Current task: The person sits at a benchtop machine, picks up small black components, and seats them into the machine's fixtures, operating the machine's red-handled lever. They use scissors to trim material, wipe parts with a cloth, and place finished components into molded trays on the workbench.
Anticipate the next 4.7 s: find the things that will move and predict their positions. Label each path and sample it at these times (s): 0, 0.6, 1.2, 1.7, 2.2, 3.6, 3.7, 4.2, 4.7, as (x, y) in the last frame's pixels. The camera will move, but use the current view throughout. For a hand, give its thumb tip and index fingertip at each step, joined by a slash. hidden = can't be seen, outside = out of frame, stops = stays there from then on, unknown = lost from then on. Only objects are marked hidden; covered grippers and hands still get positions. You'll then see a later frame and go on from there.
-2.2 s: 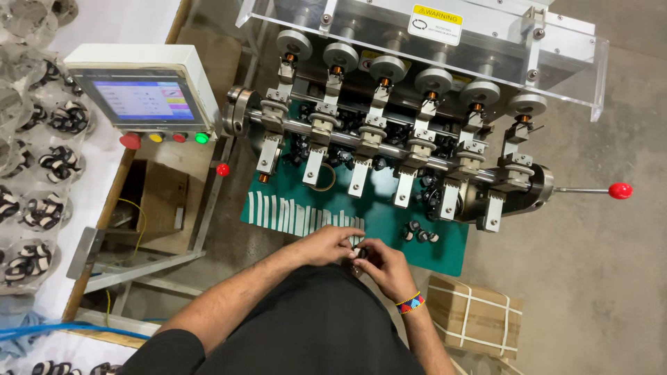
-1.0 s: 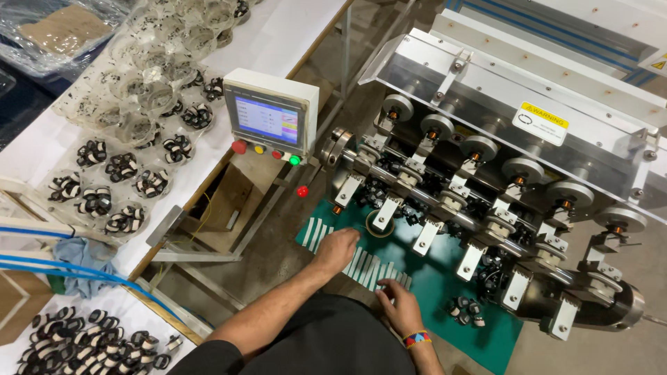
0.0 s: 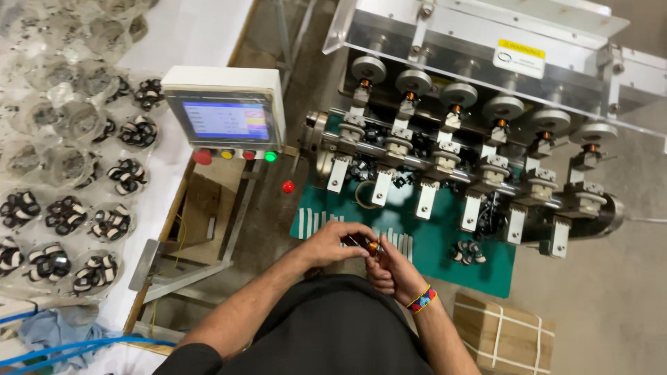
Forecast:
copper-wound black bobbin: (371, 247) (423, 240) (417, 243) (408, 261) (428, 255) (406, 264) (407, 263) (444, 271) (466, 283)
white tape strip: (410, 248) (410, 248) (410, 248) (405, 255) (412, 271) (399, 262) (398, 261) (428, 267) (448, 280)
left hand: (366, 253)/(374, 237) (401, 246)/(406, 231) (395, 246)/(387, 235) (390, 267)/(381, 245) (402, 264)/(412, 244) (384, 265)/(395, 256) (386, 265)/(399, 254) (411, 271)/(422, 248) (419, 273)/(411, 250)
right hand: (384, 237)/(372, 264) (419, 242)/(411, 250) (402, 266)/(399, 256) (401, 246)/(401, 243) (407, 255)/(409, 243) (406, 261)/(407, 260) (408, 260)/(407, 255) (421, 277)/(423, 258) (442, 280)/(447, 271)

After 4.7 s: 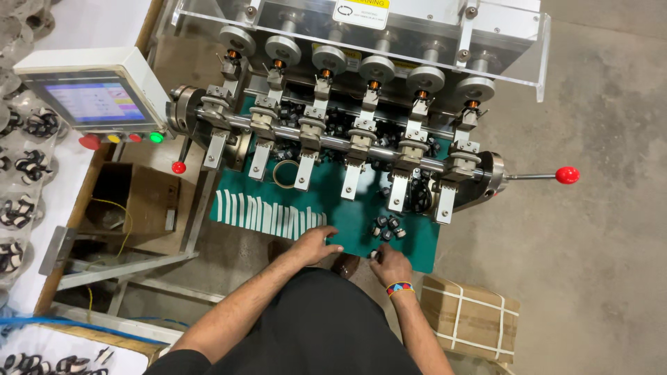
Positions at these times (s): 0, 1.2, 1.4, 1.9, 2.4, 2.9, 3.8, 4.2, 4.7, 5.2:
handful of black bobbins: hidden hidden hidden hidden (348, 198) (343, 193) (312, 230) (322, 229) (340, 234) (331, 247)
empty black bobbin: hidden hidden hidden hidden hidden hidden (328, 221) (341, 230) (356, 235) (430, 233)
left hand: (343, 249)/(338, 228) (359, 165)/(360, 141) (364, 188)/(366, 162) (364, 208)/(362, 167) (354, 201)/(360, 182) (350, 188)/(354, 175) (325, 213)/(331, 220) (332, 238)/(339, 227) (349, 241)/(356, 226) (340, 232)/(342, 226)
right hand: (372, 257)/(379, 248) (376, 336)/(381, 331) (374, 335)/(379, 328) (369, 332)/(375, 329) (368, 330)/(372, 330) (367, 328)/(370, 326) (335, 232)/(342, 231) (349, 235)/(350, 235) (360, 241)/(359, 239) (433, 237)/(425, 231)

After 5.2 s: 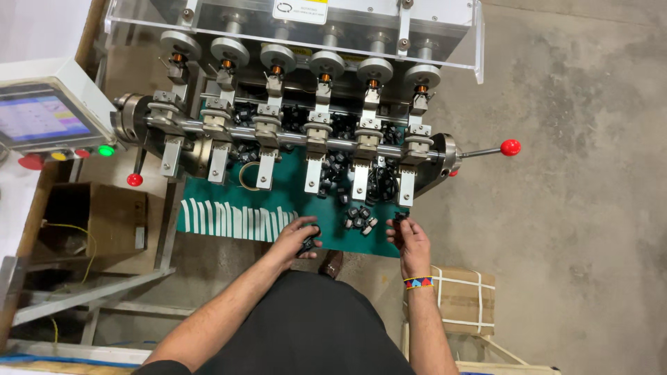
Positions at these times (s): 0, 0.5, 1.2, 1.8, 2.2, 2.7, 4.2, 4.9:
handful of black bobbins: (307, 244) (314, 249) (322, 248) (325, 245) (307, 247) (308, 244) (283, 229) (257, 251)
empty black bobbin: hidden hidden hidden (340, 237) (359, 207) (362, 205) hidden (368, 208)
left hand: (314, 227)/(316, 221) (322, 235)/(323, 229) (329, 232)/(335, 230) (336, 225)/(339, 226) (314, 232)/(315, 223) (318, 229)/(323, 219) (289, 215)/(293, 210) (264, 225)/(277, 236)
right hand: (405, 222)/(398, 217) (402, 215)/(393, 212) (407, 212)/(397, 214) (346, 239)/(344, 230) (365, 212)/(365, 207) (367, 208)/(363, 208) (336, 204)/(327, 206) (292, 205)/(294, 203)

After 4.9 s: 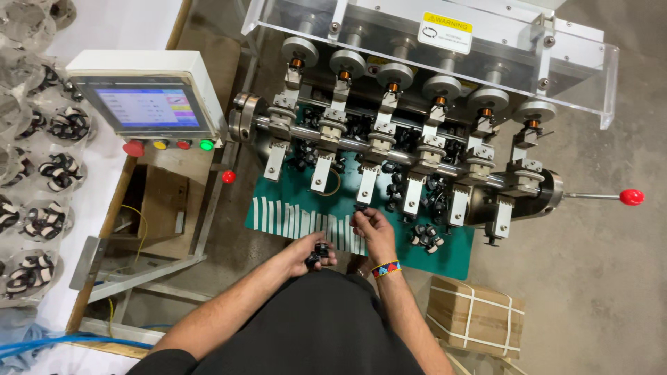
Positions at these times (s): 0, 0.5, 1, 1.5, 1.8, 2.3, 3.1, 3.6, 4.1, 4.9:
handful of black bobbins: (317, 254) (313, 231) (314, 223) (296, 241) (291, 232) (291, 216) (263, 229) (276, 210) (320, 199) hidden
empty black bobbin: hidden hidden (318, 220) (327, 198) (329, 198) (328, 198) (328, 198) (328, 198) hidden hidden
empty black bobbin: hidden hidden hidden hidden hidden (301, 216) (290, 188) hidden hidden hidden
left hand: (326, 230)/(336, 242) (320, 232)/(324, 220) (318, 227)/(319, 214) (300, 239)/(306, 230) (294, 223)/(303, 222) (295, 207)/(296, 200) (267, 205)/(275, 212) (279, 203)/(284, 205) (322, 186)/(325, 197) (303, 255)/(290, 258)
right hand: (358, 214)/(358, 211) (368, 211)/(365, 212) (332, 225)/(325, 224) (332, 204)/(333, 203) (338, 202)/(334, 203) (303, 222)/(304, 213) (287, 188)/(291, 189) (287, 203)/(287, 199) (354, 262)/(359, 258) (397, 236)/(410, 213)

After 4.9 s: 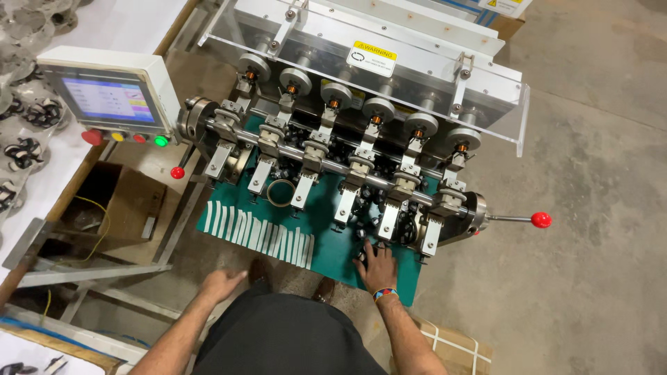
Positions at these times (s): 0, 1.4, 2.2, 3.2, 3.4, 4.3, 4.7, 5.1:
clear molded plastic tray: (19, 36) (19, 36) (19, 36) (19, 36) (19, 36) outside outside outside
bunch of taped black coils: (370, 253) (359, 257) (367, 251) (188, 281) (102, 332) (162, 223) (136, 194) (14, 153)
left hand: (254, 267)/(243, 270) (228, 325)/(227, 324) (232, 323)/(229, 324) outside outside (4, 150)/outside (19, 228)/(23, 220) (15, 283)/(8, 267)
right hand: (353, 259)/(367, 236) (348, 267)/(349, 250) (356, 246)/(365, 237) (199, 283)/(198, 274) (131, 328)/(126, 318) (178, 221)/(182, 216) (159, 197)/(162, 195) (69, 161)/(71, 158)

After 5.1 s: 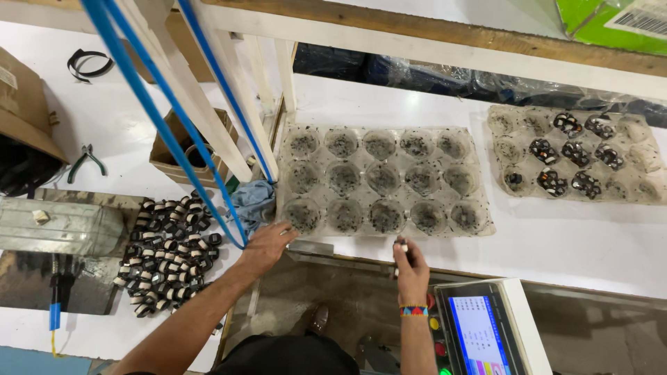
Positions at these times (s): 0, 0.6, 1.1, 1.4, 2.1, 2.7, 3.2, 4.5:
clear molded plastic tray: (384, 179) (383, 179) (385, 180) (385, 179) (385, 194) stops
light blue cloth: (251, 203) (251, 203) (251, 203) (251, 203) (249, 199) (323, 278) (293, 350) outside
bunch of taped black coils: (401, 248) (463, 213) (459, 254) (459, 254) (459, 254) (459, 254) (459, 254) hidden
left hand: (286, 242)/(298, 232) (294, 245)/(299, 224) (288, 237)/(300, 216) (294, 235)/(301, 216) (265, 223)/(263, 189) (317, 321)/(311, 284) (294, 346)/(297, 326) outside
right hand: (398, 247)/(399, 240) (458, 198)/(474, 193) (428, 218)/(417, 217) (419, 212)/(416, 213) (403, 261)/(399, 258) (335, 265)/(330, 247) (315, 350)/(297, 328) outside

